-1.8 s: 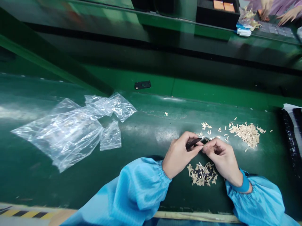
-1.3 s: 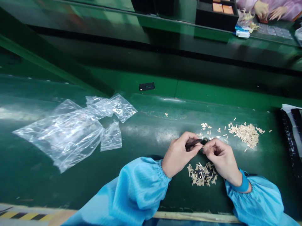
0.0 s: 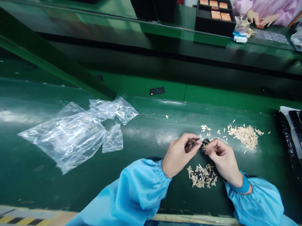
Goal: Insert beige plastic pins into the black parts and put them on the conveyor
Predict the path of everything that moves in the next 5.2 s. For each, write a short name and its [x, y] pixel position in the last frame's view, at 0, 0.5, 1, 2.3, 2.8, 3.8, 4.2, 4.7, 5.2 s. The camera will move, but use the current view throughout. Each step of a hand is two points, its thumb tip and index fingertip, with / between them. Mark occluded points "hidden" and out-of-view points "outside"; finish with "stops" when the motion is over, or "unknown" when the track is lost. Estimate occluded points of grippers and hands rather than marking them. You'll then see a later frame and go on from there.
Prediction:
black plastic plate: [192, 144] [195, 146] [192, 142] [191, 142] [193, 153] [189, 140] [193, 141] [194, 145] [195, 146]
left hand: [198, 145]/[197, 139] [199, 147]/[200, 141] [195, 144]/[197, 140] [199, 147]/[197, 140] [203, 159]/[200, 147] [198, 143]/[197, 136] [195, 137]/[196, 139] [196, 141]/[194, 148] [197, 142]/[194, 148]
right hand: [205, 148]/[207, 152] [204, 150]/[206, 153] [206, 148]/[207, 151] [214, 145]/[212, 148] [206, 151]/[206, 154] [206, 154]/[208, 157] [207, 153]/[209, 154] [203, 156]/[206, 158] [202, 157]/[205, 159]

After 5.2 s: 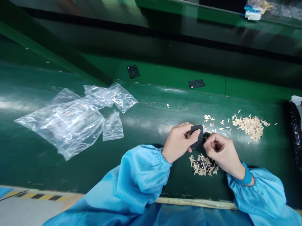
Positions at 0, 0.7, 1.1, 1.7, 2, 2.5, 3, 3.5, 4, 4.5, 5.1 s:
black plastic plate: [197, 136] [197, 137] [197, 137] [197, 137] [197, 137] [197, 138] [197, 137] [201, 142] [196, 133] [199, 137] [198, 137]
left hand: [199, 132]/[196, 138] [203, 132]/[198, 138] [201, 133]/[198, 138] [202, 132]/[199, 138] [202, 132]/[199, 138] [202, 132]/[198, 140] [204, 132]/[198, 140] [207, 136]/[204, 138] [200, 128]/[193, 125] [204, 132]/[196, 128] [202, 132]/[195, 128]
right hand: [205, 147]/[207, 149] [204, 147]/[208, 149] [205, 148]/[207, 149] [203, 146]/[207, 149] [202, 147]/[207, 149] [201, 148]/[207, 149] [206, 145]/[210, 150] [210, 143]/[213, 150] [215, 136]/[215, 137] [215, 136]/[215, 139] [213, 140]/[213, 142]

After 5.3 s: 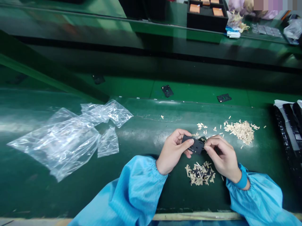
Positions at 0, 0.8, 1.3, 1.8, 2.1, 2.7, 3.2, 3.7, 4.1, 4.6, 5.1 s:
black plastic plate: [193, 145] [194, 143] [195, 145] [198, 154] [205, 94] [217, 78] stops
small beige and black pin: hidden hidden hidden hidden hidden [191, 166] [199, 150] [199, 145] stops
left hand: [195, 140]/[189, 137] [195, 139]/[188, 137] [196, 142]/[191, 139] [198, 142]/[196, 139] [184, 127]/[188, 129] [187, 130]/[191, 133] [200, 151]/[197, 148] [198, 145]/[197, 145] [197, 144]/[198, 145] [195, 147]/[200, 149] [190, 141]/[193, 142]
right hand: [206, 147]/[205, 149] [201, 153]/[203, 140] [205, 145]/[203, 143] [201, 149]/[206, 153] [200, 150]/[199, 145] [194, 161]/[194, 166] [200, 149]/[199, 152] [200, 146]/[200, 148] [201, 147]/[200, 150] stops

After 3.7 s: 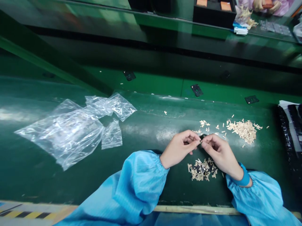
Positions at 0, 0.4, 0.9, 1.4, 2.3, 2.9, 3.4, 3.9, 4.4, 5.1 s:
black plastic plate: [129, 75] [129, 75] [129, 75] [129, 75] [129, 75] [129, 75] [129, 75] [129, 75] [129, 75] [166, 76]
small beige and black pin: [201, 142] [202, 142] [201, 143] [201, 142] [202, 141] [202, 143] [202, 144] [204, 143] [201, 157] [205, 147]
left hand: [201, 142]/[199, 142] [199, 141]/[200, 142] [197, 144]/[202, 146] [192, 137]/[196, 139] [198, 141]/[198, 145] [200, 143]/[199, 146] [200, 144]/[199, 147] [202, 158]/[199, 144] [203, 164]/[198, 146] [170, 83]/[167, 74]
right hand: [203, 143]/[202, 145] [203, 144]/[202, 147] [203, 146]/[202, 149] [204, 144]/[204, 148] [205, 145]/[203, 144] [206, 146]/[202, 146] [207, 144]/[205, 146] [208, 141]/[205, 143] [201, 162]/[204, 164] [207, 142]/[207, 147]

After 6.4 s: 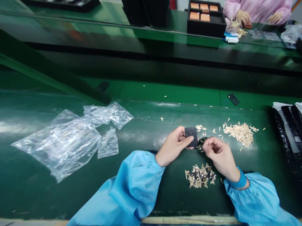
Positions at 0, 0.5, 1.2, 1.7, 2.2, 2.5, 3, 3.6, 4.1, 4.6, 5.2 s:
black plastic plate: [191, 137] [188, 140] [188, 139] [187, 139] [187, 140] [186, 140] [185, 139] [186, 139] [186, 140] stops
left hand: [196, 139]/[191, 136] [195, 139]/[185, 140] [196, 142]/[187, 142] stops
right hand: [201, 146]/[204, 149] [200, 149]/[202, 152] [201, 150]/[202, 154] [200, 151]/[201, 154] [198, 149]/[201, 154] [198, 148]/[201, 154] [198, 147]/[202, 152] [198, 147]/[202, 152] [199, 146]/[202, 152] [197, 147]/[203, 152] [196, 150]/[202, 152]

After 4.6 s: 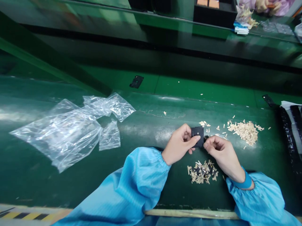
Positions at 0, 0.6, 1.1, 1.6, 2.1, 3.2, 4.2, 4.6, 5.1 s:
left hand: [202, 136]/[191, 137] [202, 136]/[191, 138] [201, 135]/[189, 139] [200, 135]/[190, 139] [202, 139]/[192, 141] [199, 135]/[190, 129] stops
right hand: [202, 143]/[206, 149] [200, 146]/[206, 148] [204, 143]/[208, 148] [208, 141]/[209, 146] [207, 146]/[208, 150] [209, 144]/[210, 144] [209, 147]/[205, 148] [209, 146]/[203, 145] [199, 153]/[205, 133]

